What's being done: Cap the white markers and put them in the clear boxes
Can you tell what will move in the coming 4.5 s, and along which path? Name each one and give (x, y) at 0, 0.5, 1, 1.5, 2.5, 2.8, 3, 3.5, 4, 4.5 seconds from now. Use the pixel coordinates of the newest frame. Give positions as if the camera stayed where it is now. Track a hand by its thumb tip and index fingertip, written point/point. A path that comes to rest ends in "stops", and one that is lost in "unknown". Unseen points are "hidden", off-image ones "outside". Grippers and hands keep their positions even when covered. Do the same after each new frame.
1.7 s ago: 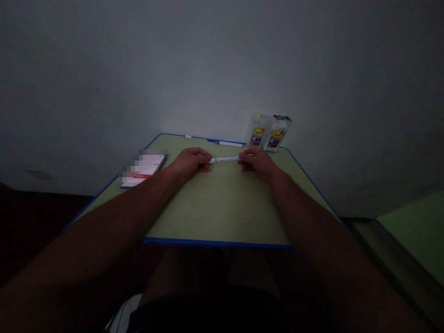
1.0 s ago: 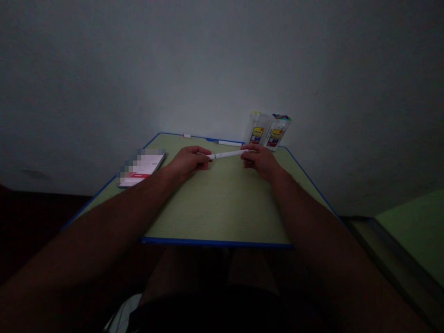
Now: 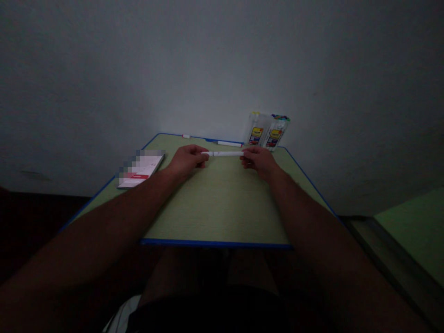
white marker with pale pink ends: (224, 154) (225, 154) (225, 156) (227, 158) (224, 157) (223, 157) (224, 158) (223, 158) (227, 155) (257, 129)
left hand: (210, 157)/(208, 154) (212, 157)/(211, 152) (209, 161)/(210, 161) (209, 164)/(213, 163) (209, 159)/(211, 158) (209, 162)/(210, 158) (208, 162)/(210, 159) (209, 162)/(211, 158) (212, 162)/(214, 156) (219, 172)/(215, 159)
right hand: (241, 152)/(243, 152) (242, 156)/(242, 154) (243, 154)/(246, 154) (245, 157)/(250, 157) (242, 157)/(244, 157) (242, 160)/(243, 155) (242, 159)/(244, 154) (241, 158)/(244, 156) (244, 150)/(248, 150) (276, 119)/(278, 119)

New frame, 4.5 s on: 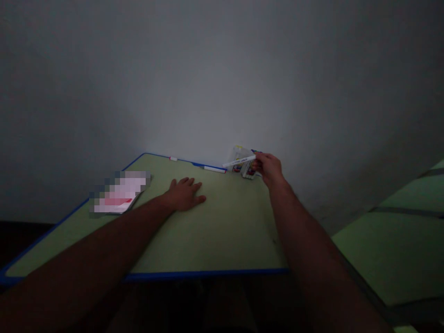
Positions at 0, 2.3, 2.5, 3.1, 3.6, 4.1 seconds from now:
white marker with bright pink end: (214, 169) (214, 169) (214, 169) (214, 169) (213, 172) (219, 186)
left hand: (205, 197)/(201, 184) (207, 199)/(202, 186) (207, 200)/(202, 186) (201, 189)/(194, 181) stops
right hand: (255, 155)/(257, 156) (243, 146)/(245, 143) (245, 144)/(246, 143) (218, 169)/(216, 166) (216, 176)/(214, 173) (222, 190)/(220, 186)

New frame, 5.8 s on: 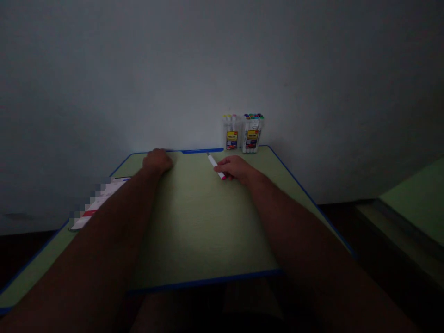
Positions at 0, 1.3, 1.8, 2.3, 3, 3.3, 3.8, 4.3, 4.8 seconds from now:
white marker with bright pink end: (216, 166) (208, 173) (207, 174) (206, 173) (205, 171) (205, 171) (203, 173) (201, 174) (200, 176)
white and pink marker cap: hidden (179, 188) (178, 186) (177, 187) (174, 180) (171, 179) (172, 178) (175, 180) (176, 180)
left hand: (170, 160)/(165, 156) (186, 179)/(185, 179) (184, 178)/(183, 177) (185, 178)/(182, 178) (181, 177)/(178, 176) (178, 176)/(174, 175) (178, 175)/(175, 174) (180, 175)/(180, 176) (182, 176)/(182, 177)

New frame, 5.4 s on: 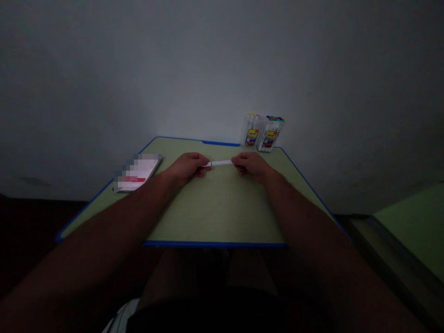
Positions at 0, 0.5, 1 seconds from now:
right hand: (229, 160)/(235, 164) (231, 159)/(235, 160) (233, 161)/(236, 155)

